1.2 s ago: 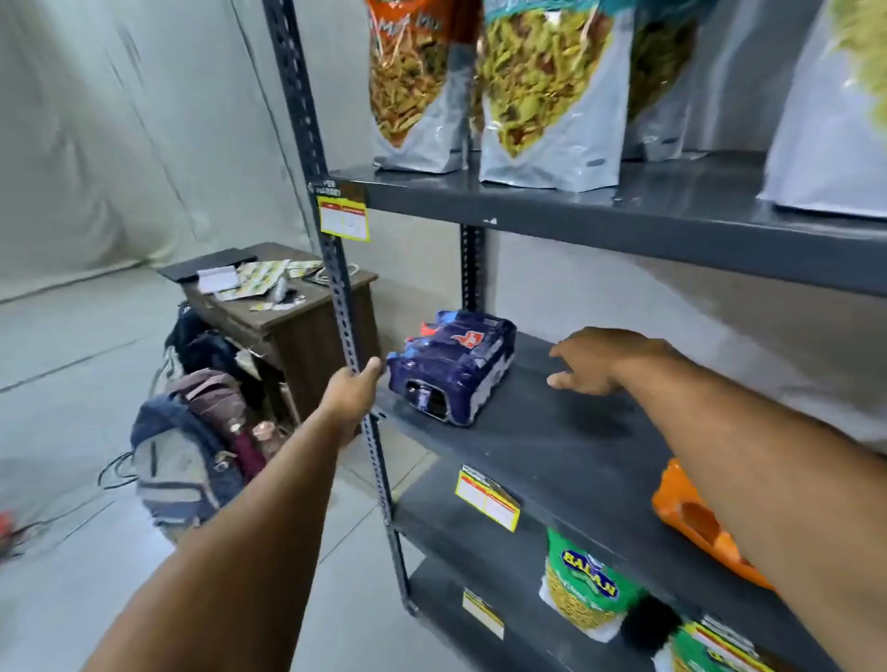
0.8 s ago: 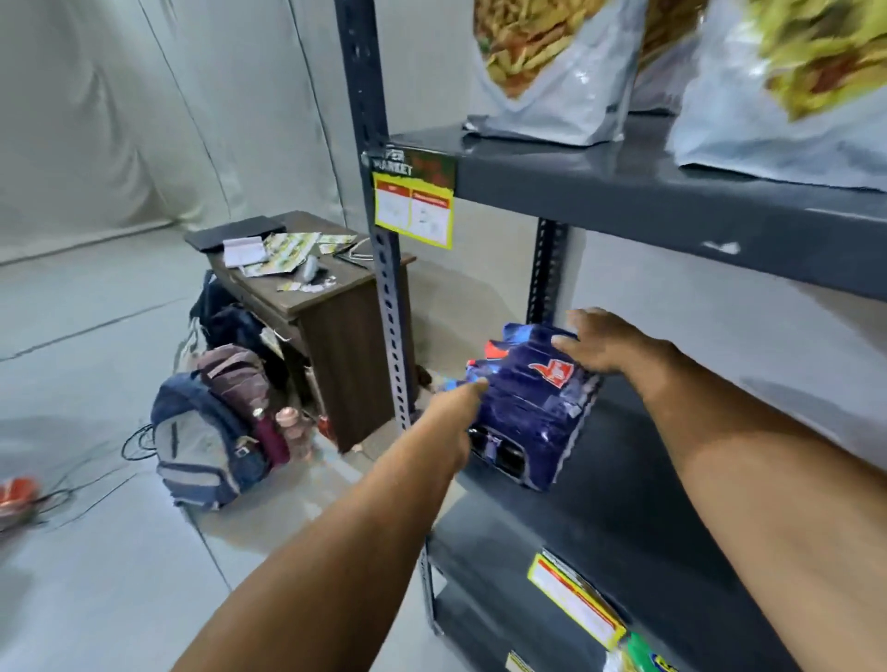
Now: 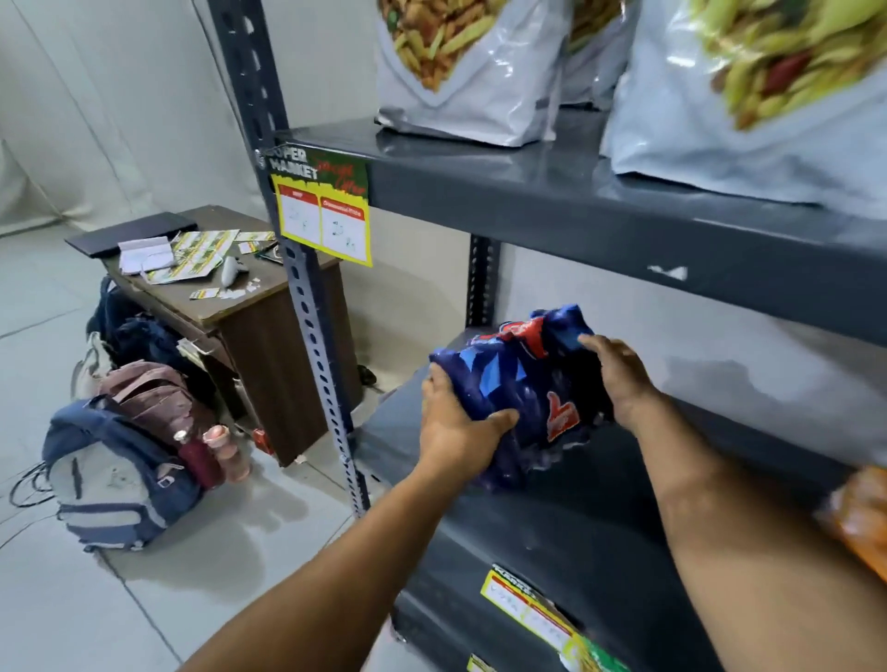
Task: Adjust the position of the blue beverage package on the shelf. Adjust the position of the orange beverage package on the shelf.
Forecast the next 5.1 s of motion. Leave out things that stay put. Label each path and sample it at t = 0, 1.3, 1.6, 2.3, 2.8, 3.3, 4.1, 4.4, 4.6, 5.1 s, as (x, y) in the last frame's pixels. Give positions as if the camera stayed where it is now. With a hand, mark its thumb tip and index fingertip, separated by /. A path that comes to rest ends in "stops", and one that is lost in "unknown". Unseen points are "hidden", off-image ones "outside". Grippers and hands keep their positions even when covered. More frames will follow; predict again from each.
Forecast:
blue Thums Up bottle pack: (524, 395) (525, 428) (514, 437) (514, 443) (459, 434) (451, 428) (428, 414) stops
orange Fanta bottle pack: (862, 515) (862, 515) (862, 515) (862, 515) (862, 515) (862, 515) outside outside outside (776, 514)
left hand: (517, 414)/(460, 367) (462, 354)/(469, 361) (482, 403)/(451, 449) (493, 341)/(490, 355) (408, 352)/(387, 375) (411, 358)/(384, 365) outside/(848, 589) (876, 565)/(833, 575) (813, 528)/(789, 551) (747, 427)/(742, 478)
right hand: (576, 340)/(569, 353) (589, 445)/(605, 440) (578, 392)/(569, 394) (556, 417)/(549, 420) (520, 388)/(508, 400) (528, 379)/(533, 383) outside outside outside (856, 437)/(846, 433)

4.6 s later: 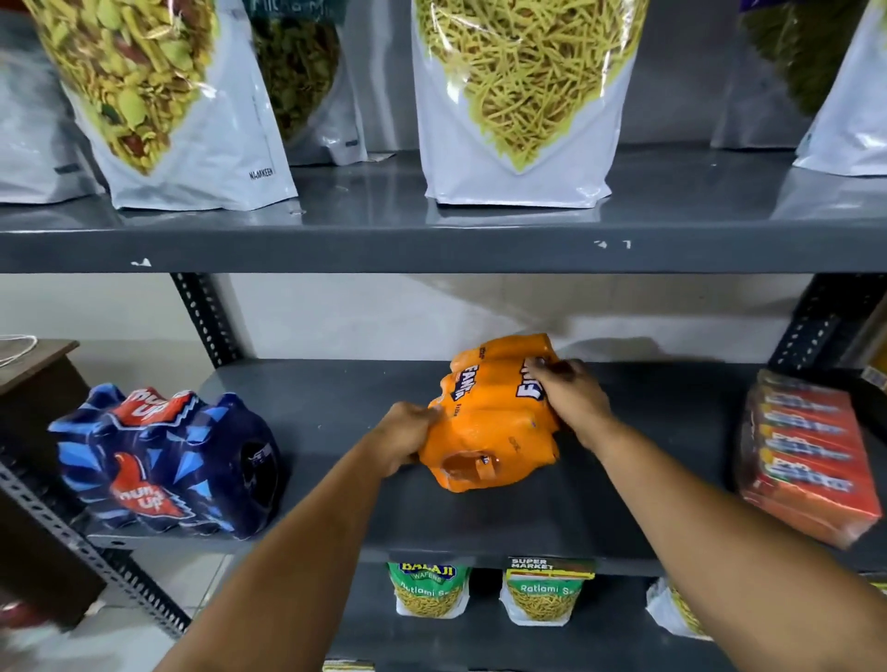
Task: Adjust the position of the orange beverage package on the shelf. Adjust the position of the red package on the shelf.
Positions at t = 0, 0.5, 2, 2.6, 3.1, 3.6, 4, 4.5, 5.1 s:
orange Fanta bottle pack: (492, 413) (422, 404) (483, 461) (483, 474) (468, 472) stops
red shrink-wrapped carton pack: (808, 454) (808, 454) (808, 454) (808, 454) (778, 461) (797, 456) (829, 452) (860, 455) (847, 473)
left hand: (442, 403)/(444, 425) (383, 356)/(405, 392) (386, 432)/(416, 444) (387, 400)/(399, 420) (771, 428)/(771, 448) (812, 482)/(786, 486) (865, 487)/(794, 462) outside/(873, 496) (802, 460)/(753, 444)
right hand: (527, 355)/(545, 364) (440, 338)/(449, 339) (529, 416)/(541, 395) (549, 453)/(546, 407) (788, 391)/(797, 380) (763, 365)/(784, 395) (789, 359)/(793, 374) (868, 399)/(861, 385) outside

